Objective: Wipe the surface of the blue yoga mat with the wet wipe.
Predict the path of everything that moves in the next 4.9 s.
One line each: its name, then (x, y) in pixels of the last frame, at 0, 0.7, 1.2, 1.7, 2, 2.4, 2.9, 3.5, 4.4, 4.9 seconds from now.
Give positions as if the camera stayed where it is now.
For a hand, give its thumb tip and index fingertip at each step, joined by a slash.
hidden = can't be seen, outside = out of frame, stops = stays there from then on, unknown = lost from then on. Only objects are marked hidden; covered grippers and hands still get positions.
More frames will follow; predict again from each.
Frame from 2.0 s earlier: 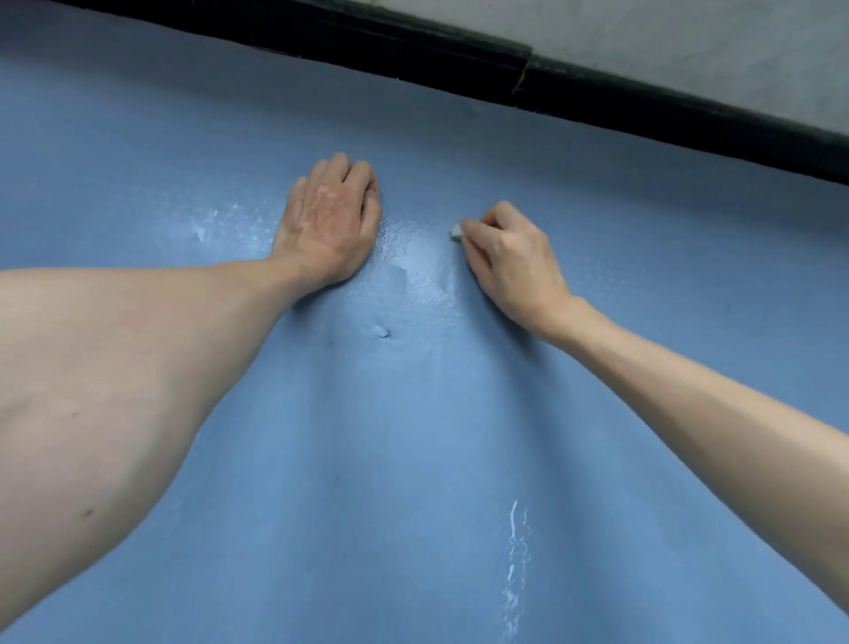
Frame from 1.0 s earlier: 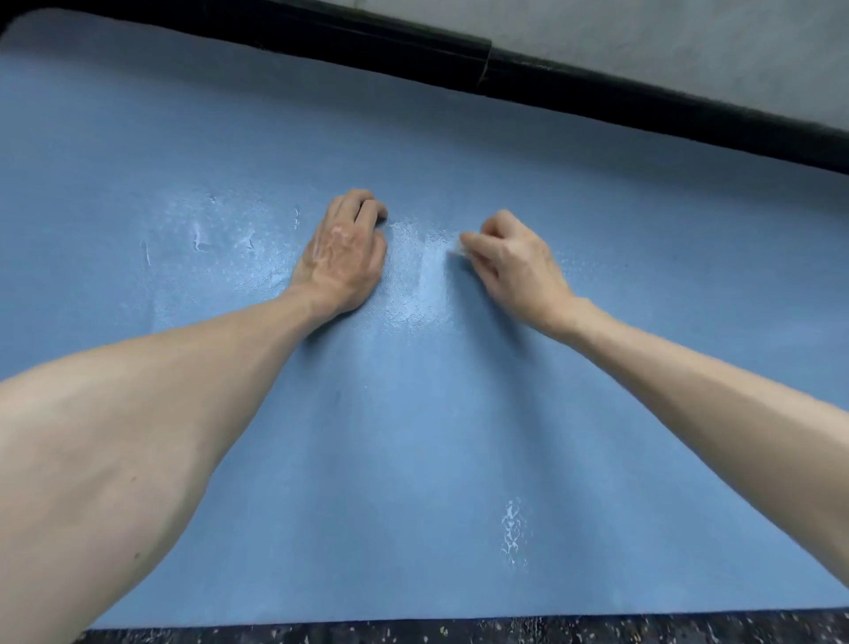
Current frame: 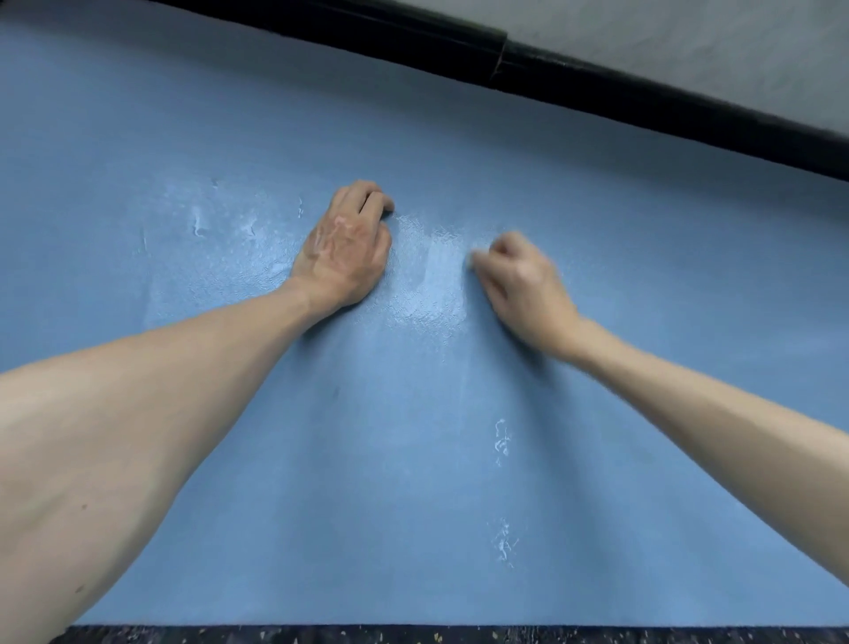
crumpled white wet wipe: (474, 260) (466, 176) (472, 125) (465, 170) (461, 85) (471, 113) (485, 221) (484, 169) (482, 288) (484, 301)
left hand: (375, 219)/(384, 210) (423, 149)/(414, 153) (425, 156)/(418, 165) (425, 154)/(416, 167) (426, 154)/(417, 168) (426, 157)/(418, 169) (426, 154)/(417, 169) (425, 155)/(415, 168) (427, 147)/(417, 153) (430, 196)/(423, 206)
right hand: (486, 264)/(485, 270) (477, 174)/(479, 183) (483, 122)/(472, 125) (477, 169)/(467, 171) (467, 87)/(473, 99) (489, 118)/(483, 116) (492, 220)/(492, 233) (495, 168)/(500, 185) (489, 289)/(487, 291) (494, 301)/(494, 309)

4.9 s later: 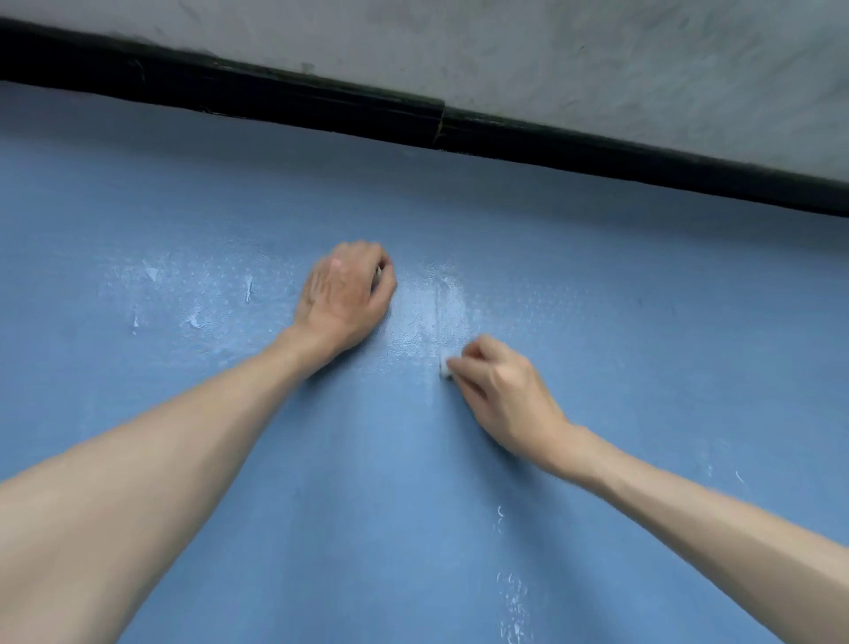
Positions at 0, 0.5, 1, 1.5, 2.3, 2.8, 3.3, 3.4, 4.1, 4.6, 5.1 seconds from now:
crumpled white wet wipe: (447, 368) (444, 330) (453, 486) (456, 600) outside outside (484, 457) (484, 549) (493, 440) (476, 437) (498, 544)
left hand: (382, 265)/(377, 275) (405, 383)/(396, 387) (406, 383)/(396, 388) (404, 380)/(394, 384) (404, 380)/(395, 383) (403, 380)/(393, 384) (404, 380)/(392, 383) (402, 380)/(391, 383) (402, 379)/(393, 381) (418, 338)/(405, 344) (413, 239)/(404, 244)
right hand: (457, 367)/(459, 374) (456, 326)/(447, 334) (460, 483)/(458, 481) (471, 600)/(466, 597) outside outside (498, 459)/(489, 460) (500, 559)/(493, 549) (505, 445)/(501, 444) (490, 438)/(478, 433) (511, 538)/(497, 533)

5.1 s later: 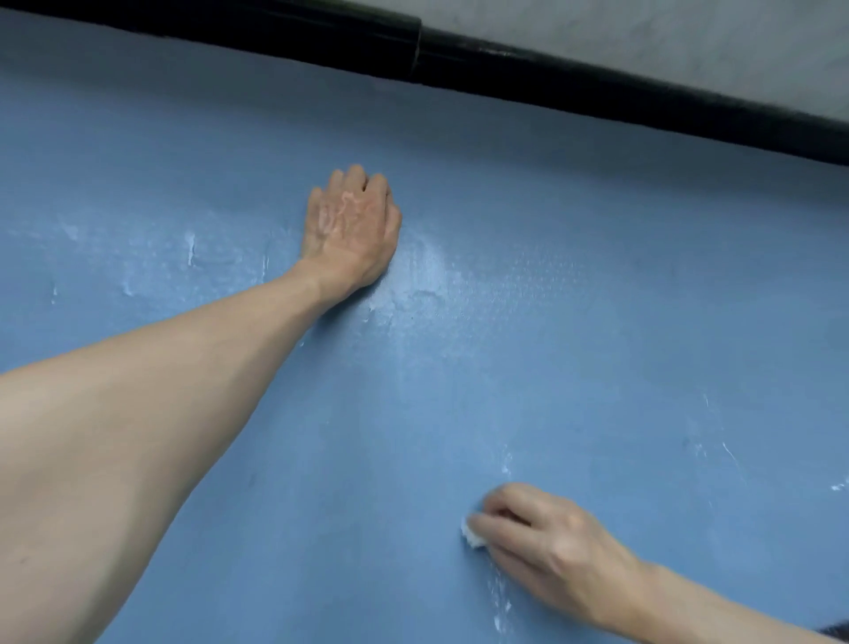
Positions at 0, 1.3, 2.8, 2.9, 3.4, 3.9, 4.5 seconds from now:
crumpled white wet wipe: (472, 532) (443, 303) (453, 164) (454, 121) (471, 218) (457, 156) (457, 157)
right hand: (487, 525)/(471, 521) (457, 300)/(448, 304) (475, 167)/(463, 169) (479, 140)/(463, 134) (491, 227)/(482, 225) (484, 175)/(471, 176) (482, 171)/(470, 174)

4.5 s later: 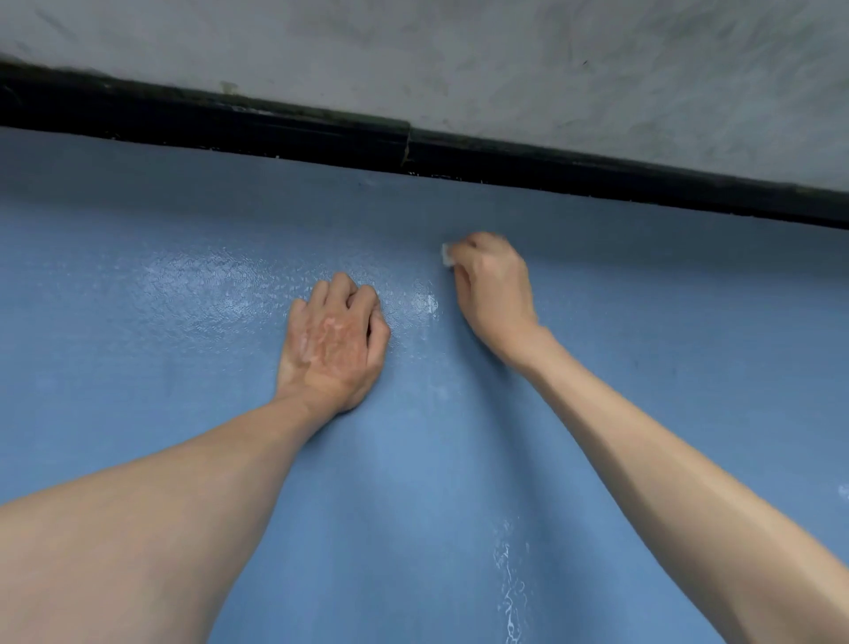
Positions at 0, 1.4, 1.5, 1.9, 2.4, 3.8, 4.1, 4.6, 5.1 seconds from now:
crumpled white wet wipe: (448, 255) (460, 456) (467, 488) (453, 421) (454, 397) (453, 540) outside outside outside
left hand: (374, 309)/(362, 316) (370, 307)/(362, 309) (373, 307)/(365, 310) (369, 305)/(362, 306) (375, 303)/(365, 305) (427, 511)/(416, 509) (426, 516)/(414, 513) (427, 519)/(414, 513) (432, 514)/(412, 511)
right hand: (474, 269)/(461, 272) (473, 454)/(469, 461) (480, 486)/(470, 487) (469, 426)/(463, 429) (475, 399)/(465, 402) (467, 542)/(462, 549) outside outside outside

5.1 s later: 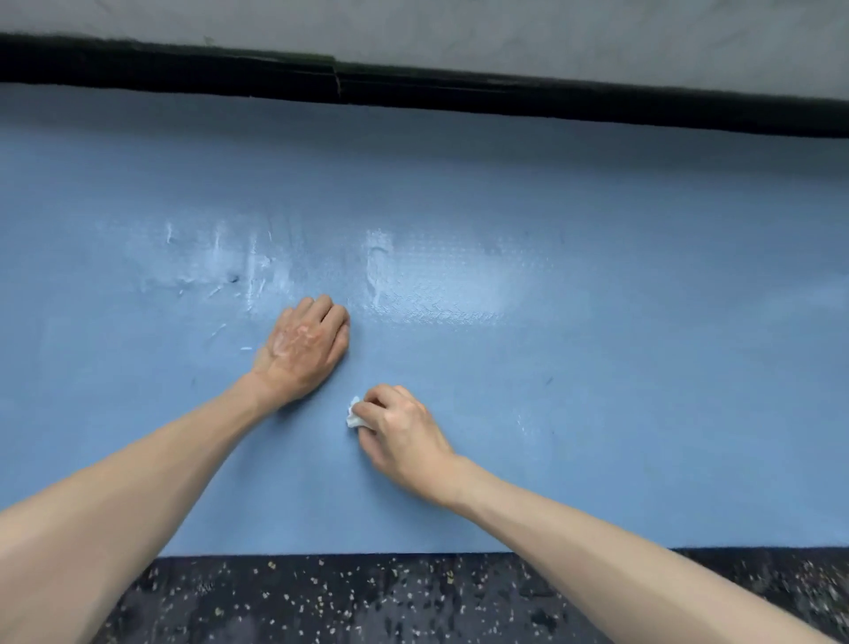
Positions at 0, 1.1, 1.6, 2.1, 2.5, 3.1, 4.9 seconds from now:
crumpled white wet wipe: (356, 414) (349, 500) (347, 501) (389, 343) (426, 545) (425, 544) (399, 224)
left hand: (344, 322)/(334, 328) (357, 334)/(351, 338) (358, 332)/(352, 335) (358, 332)/(352, 337) (358, 332)/(353, 337) (357, 332)/(353, 337) (359, 222)/(354, 233)
right hand: (367, 419)/(364, 420) (361, 491)/(362, 504) (357, 496)/(363, 508) (398, 341)/(395, 347) (433, 539)/(432, 543) (428, 534)/(426, 534) (409, 222)/(412, 229)

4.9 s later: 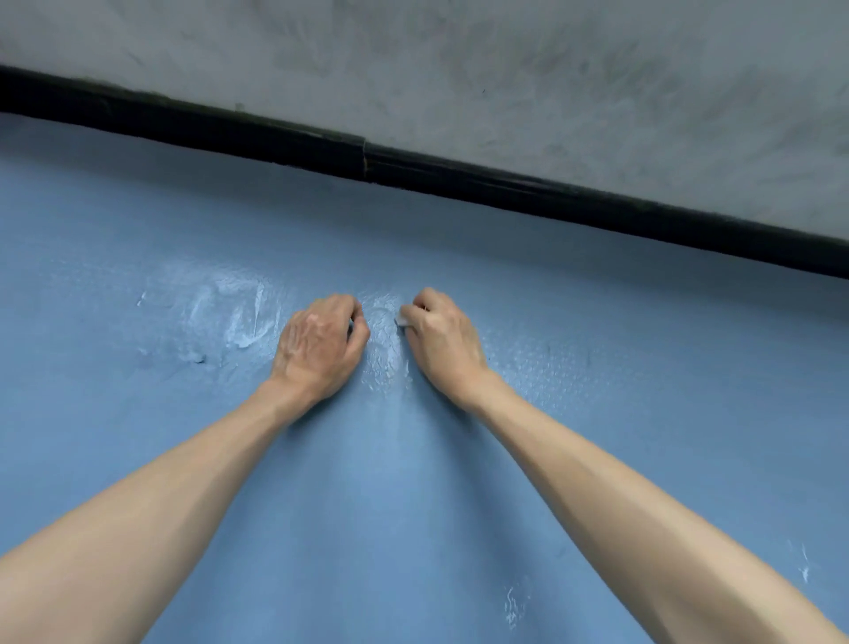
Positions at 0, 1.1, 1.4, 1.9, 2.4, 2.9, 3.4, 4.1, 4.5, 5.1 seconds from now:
crumpled white wet wipe: (402, 320) (405, 238) (406, 218) (407, 225) (429, 329) (438, 260) (439, 217) (444, 219) (456, 272) (452, 285)
left hand: (356, 314)/(349, 324) (365, 267)/(360, 281) (363, 266)/(360, 279) (366, 269)/(362, 282) (367, 269)/(363, 280) (365, 267)/(361, 280) (367, 268)/(362, 281) (366, 270)/(362, 283) (371, 270)/(364, 284) (365, 265)/(359, 275)

